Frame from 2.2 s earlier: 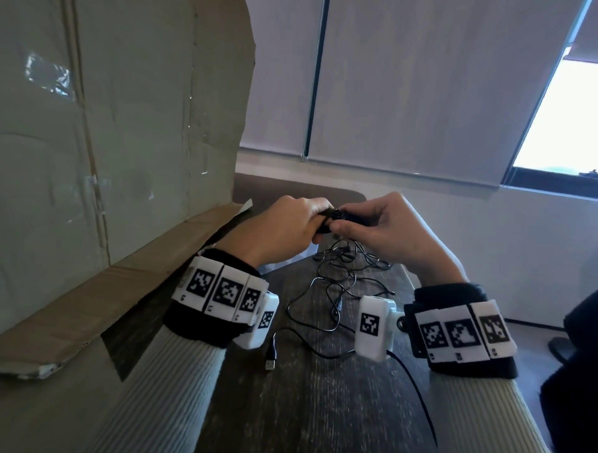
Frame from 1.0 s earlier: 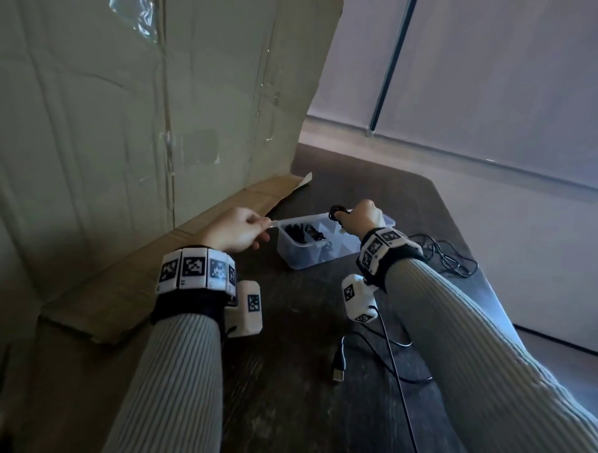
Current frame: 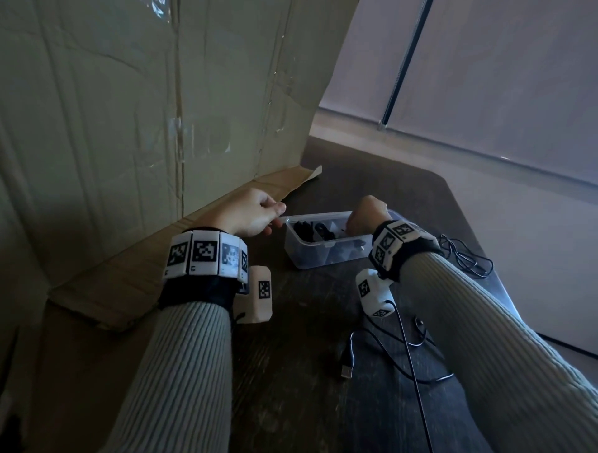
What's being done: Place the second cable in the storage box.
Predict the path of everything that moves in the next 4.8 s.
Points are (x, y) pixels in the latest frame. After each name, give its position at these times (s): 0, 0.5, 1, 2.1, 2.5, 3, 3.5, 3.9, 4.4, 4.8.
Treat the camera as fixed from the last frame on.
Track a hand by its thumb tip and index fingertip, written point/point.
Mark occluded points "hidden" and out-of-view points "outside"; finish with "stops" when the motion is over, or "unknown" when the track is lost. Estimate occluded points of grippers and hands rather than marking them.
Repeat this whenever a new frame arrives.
black USB cable: (465, 258) (474, 274) hidden (543, 265) outside outside outside hidden outside outside
left hand: (287, 201)/(284, 209) (317, 187)/(312, 200) (418, 209)/(398, 180) (424, 150)/(425, 162) (471, 181)/(458, 189) (422, 175)/(417, 186) (492, 197)/(499, 191) (430, 205)/(434, 205) (422, 136)/(437, 146) (493, 140)/(517, 165)
right hand: (346, 222)/(358, 223) (427, 253)/(426, 264) (507, 212)/(504, 201) (497, 255)/(484, 230) (565, 208)/(558, 208) outside (573, 179)/(555, 214) outside outside (479, 182)/(458, 192)

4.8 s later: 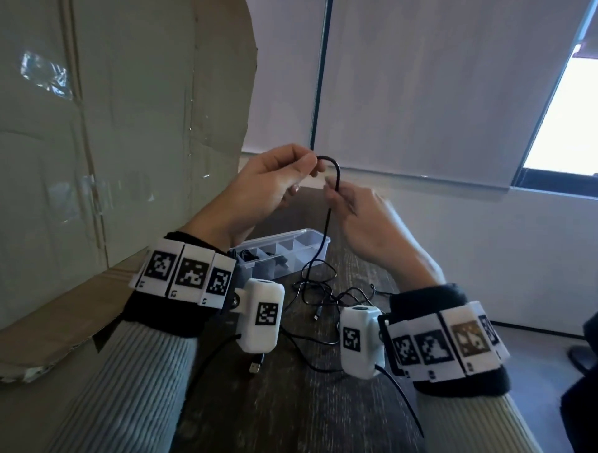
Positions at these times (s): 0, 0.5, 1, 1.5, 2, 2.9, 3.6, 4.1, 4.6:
black USB cable: (334, 196) (346, 167) (307, 190) (296, 189) (322, 203) (305, 161) (321, 211) (325, 184) (288, 184)
left hand: (311, 158)/(323, 171) (311, 200)/(321, 187) (289, 134)/(295, 133) (278, 125)/(298, 117) (321, 171)/(333, 193) (282, 148)/(302, 158) (318, 180)/(329, 200) (328, 185)/(325, 206) (271, 141)/(292, 156)
right hand: (324, 188)/(318, 198) (350, 180)/(337, 174) (310, 195)/(295, 198) (306, 197)/(308, 227) (332, 195)/(326, 210) (338, 196)/(322, 183) (340, 207)/(336, 225) (350, 178)/(347, 185) (317, 214)/(305, 221)

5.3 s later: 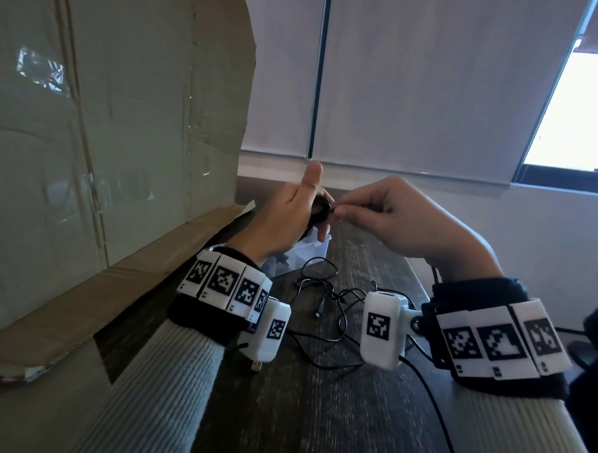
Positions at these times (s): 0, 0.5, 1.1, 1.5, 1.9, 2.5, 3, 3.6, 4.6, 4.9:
black USB cable: (320, 209) (295, 187) (288, 176) (315, 217) (299, 190) (279, 181) (317, 221) (278, 182) (307, 215) (295, 195)
left hand: (319, 162)/(335, 221) (308, 157)/(316, 180) (284, 146)/(298, 151) (323, 170)/(326, 233) (310, 151)/(317, 179) (272, 141)/(277, 164) (321, 167)/(334, 232) (268, 144)/(286, 155) (340, 217)/(324, 234) (308, 169)/(322, 189)
right hand: (329, 210)/(324, 225) (367, 176)/(361, 174) (309, 249)/(302, 264) (333, 187)/(335, 189) (351, 165)/(348, 172) (311, 240)/(313, 270) (329, 202)/(327, 206) (331, 215)/(320, 205) (345, 192)/(358, 192) (343, 183)/(337, 196)

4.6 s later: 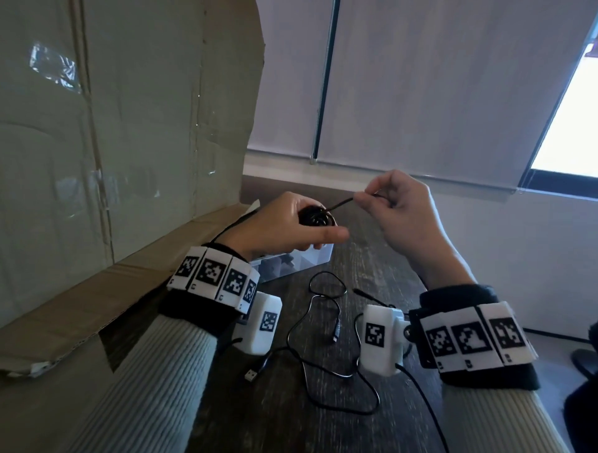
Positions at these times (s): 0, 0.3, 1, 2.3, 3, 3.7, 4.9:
black USB cable: (316, 217) (304, 196) (266, 186) (306, 197) (299, 203) (337, 234) (333, 212)
left hand: (349, 220)/(332, 236) (317, 170)/(331, 191) (256, 147)/(265, 159) (304, 156)/(327, 174) (287, 163)/(309, 210) (339, 184)/(353, 214) (318, 182)/(319, 204)
right hand: (354, 194)/(367, 194) (352, 185)/(346, 198) (297, 244)/(297, 271) (363, 188)/(355, 199) (336, 237)/(334, 247) (343, 212)/(333, 224) (344, 195)/(331, 190)

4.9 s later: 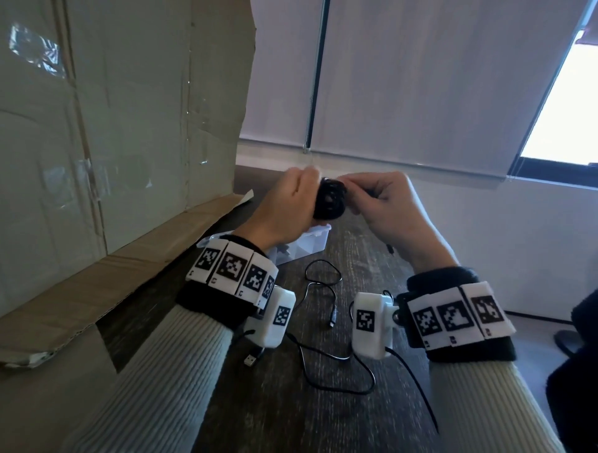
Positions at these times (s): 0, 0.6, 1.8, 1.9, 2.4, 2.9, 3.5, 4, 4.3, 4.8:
black USB cable: (329, 199) (299, 212) (286, 167) (278, 172) (266, 157) (271, 160) (294, 181) (310, 193) (317, 197) (306, 194)
left hand: (314, 169)/(315, 191) (299, 170)/(285, 197) (274, 157)/(278, 171) (273, 166)/(278, 177) (262, 168)/(255, 169) (270, 170)/(275, 170) (290, 180)/(294, 188) (302, 198)/(311, 203) (312, 170)/(316, 196) (293, 186)/(294, 197)
right hand: (339, 182)/(327, 177) (296, 220)/(308, 240) (311, 183)/(302, 201) (295, 187)/(293, 208) (300, 212)/(272, 173) (289, 180)/(276, 173) (306, 200)/(299, 213) (333, 216)/(326, 220) (331, 218)/(329, 227) (331, 208)/(317, 211)

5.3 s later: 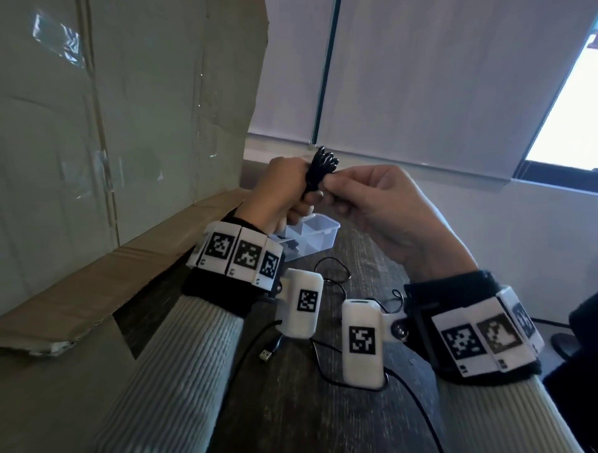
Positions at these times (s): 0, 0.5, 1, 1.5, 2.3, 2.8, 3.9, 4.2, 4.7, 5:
black USB cable: (320, 170) (353, 167) (337, 184) (342, 174) (357, 164) (357, 170) (331, 219) (314, 216) (301, 230) (299, 231)
left hand: (315, 166)/(321, 181) (347, 151)/(365, 145) (347, 166)/(362, 158) (351, 151)/(364, 144) (357, 157)/(372, 135) (353, 155)/(372, 150) (247, 195)/(251, 199) (228, 224)/(229, 232) (220, 220)/(223, 229) (220, 221)/(222, 228)
right hand: (324, 179)/(320, 189) (350, 175)/(345, 185) (355, 183)/(350, 192) (355, 173)/(349, 178) (362, 176)/(358, 183) (366, 170)/(368, 158) (331, 198)/(342, 193) (319, 202)/(326, 199) (301, 225)/(297, 218) (299, 223)/(301, 226)

